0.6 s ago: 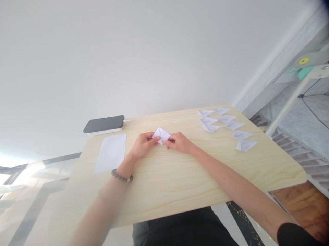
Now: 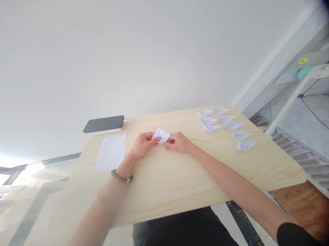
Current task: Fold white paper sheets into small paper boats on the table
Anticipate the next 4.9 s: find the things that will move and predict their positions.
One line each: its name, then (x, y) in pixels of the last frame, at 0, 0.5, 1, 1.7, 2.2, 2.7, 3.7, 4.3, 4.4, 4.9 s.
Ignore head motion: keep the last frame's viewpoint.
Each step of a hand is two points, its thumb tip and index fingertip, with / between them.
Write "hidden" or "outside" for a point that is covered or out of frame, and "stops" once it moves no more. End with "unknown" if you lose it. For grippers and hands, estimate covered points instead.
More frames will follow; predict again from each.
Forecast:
left hand: (161, 138)/(161, 139) (158, 137)/(158, 134) (155, 140)/(159, 139) (159, 140)/(161, 142) (159, 139)/(159, 140) (160, 137)/(160, 136) (159, 135)/(159, 134) (160, 134)/(157, 133) (160, 134)/(158, 134) (162, 140)/(162, 136)
right hand: (164, 145)/(168, 149) (168, 135)/(165, 134) (166, 143)/(162, 139) (167, 137)/(167, 139) (166, 135)/(168, 137) (168, 135)/(167, 136) (167, 133)/(169, 135) (167, 132)/(171, 134) (167, 133)/(171, 133) (166, 137)/(168, 135)

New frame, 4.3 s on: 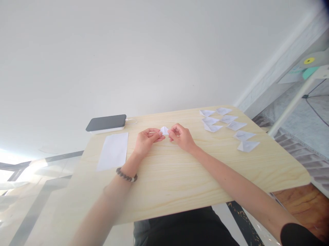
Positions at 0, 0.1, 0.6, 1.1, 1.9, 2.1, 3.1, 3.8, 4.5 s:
white folded paper boat: (164, 131) (164, 131) (162, 134) (163, 136) (163, 140) (162, 142) (165, 135) stops
left hand: (162, 133)/(160, 132) (162, 133)/(160, 133) (164, 139)/(164, 135) (165, 139)/(165, 137) (164, 139)/(166, 141) (164, 139)/(165, 140) (165, 140)/(165, 140) (165, 141)/(166, 143) (164, 141)/(165, 144)
right hand: (169, 132)/(173, 133) (169, 132)/(173, 133) (168, 136)/(170, 135) (167, 138)/(171, 143) (168, 138)/(172, 146) (167, 141)/(170, 146) (170, 134)/(173, 140) (168, 140)/(170, 142) (171, 134)/(172, 143)

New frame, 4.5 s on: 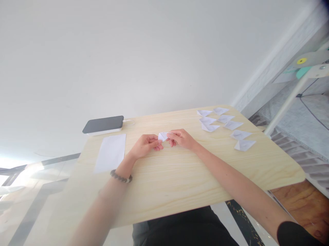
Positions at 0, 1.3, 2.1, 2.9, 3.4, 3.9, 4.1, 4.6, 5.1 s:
left hand: (162, 142)/(163, 145) (165, 140)/(162, 130) (162, 135)/(166, 138) (160, 134)/(161, 133) (160, 136)/(160, 135) (162, 138)/(162, 136) (163, 140)/(162, 137) (163, 141)/(162, 132) (164, 141)/(164, 138)
right hand: (168, 135)/(170, 143) (167, 136)/(166, 132) (168, 137)/(163, 133) (166, 136)/(167, 138) (165, 136)/(165, 138) (165, 136)/(165, 138) (164, 136)/(164, 138) (165, 136)/(164, 132) (164, 140)/(163, 137)

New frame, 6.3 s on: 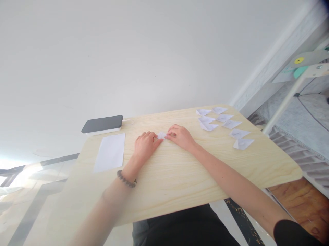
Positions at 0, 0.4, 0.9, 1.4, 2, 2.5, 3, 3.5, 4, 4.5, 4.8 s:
left hand: (161, 139)/(157, 139) (161, 139)/(156, 138) (161, 139)/(157, 135) (161, 137)/(159, 134) (162, 139)/(161, 134) (159, 135)/(159, 135) (161, 139)/(159, 134) (161, 139)/(158, 135) (161, 139)/(160, 134) (160, 136)/(160, 138) (158, 133)/(160, 134)
right hand: (166, 136)/(167, 136) (166, 136)/(167, 137) (166, 136)/(167, 134) (165, 136)/(167, 139) (166, 136)/(166, 139) (165, 136)/(167, 139) (165, 136)/(167, 139) (165, 140)/(168, 142) (166, 137)/(168, 143) (165, 141)/(171, 145) (165, 138)/(168, 143)

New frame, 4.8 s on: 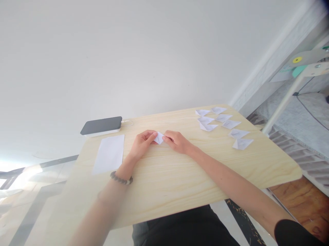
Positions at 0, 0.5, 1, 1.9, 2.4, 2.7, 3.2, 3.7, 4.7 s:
white folded paper boat: (159, 138) (161, 140) (157, 131) (158, 133) (159, 136) (159, 136) (160, 138) (160, 136) (160, 134)
left hand: (157, 135)/(159, 135) (161, 138)/(161, 137) (147, 128)/(149, 130) (150, 135)/(156, 131) (156, 141)/(158, 138) (156, 140)/(157, 138) (156, 141)/(158, 139) (155, 140)/(155, 140) (158, 141)/(158, 137)
right hand: (164, 139)/(168, 143) (164, 136)/(163, 137) (169, 129)/(167, 130) (165, 137)/(163, 135) (165, 139)/(162, 138) (165, 138)/(163, 138) (164, 142)/(165, 142) (165, 139)/(164, 139) (167, 137)/(166, 135)

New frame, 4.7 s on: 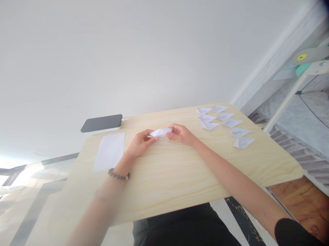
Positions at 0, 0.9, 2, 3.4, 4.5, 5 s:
right hand: (167, 136)/(167, 133) (167, 132)/(169, 136) (168, 136)/(165, 136) (164, 139)/(164, 139) (164, 139)/(162, 130) (166, 137)/(164, 128)

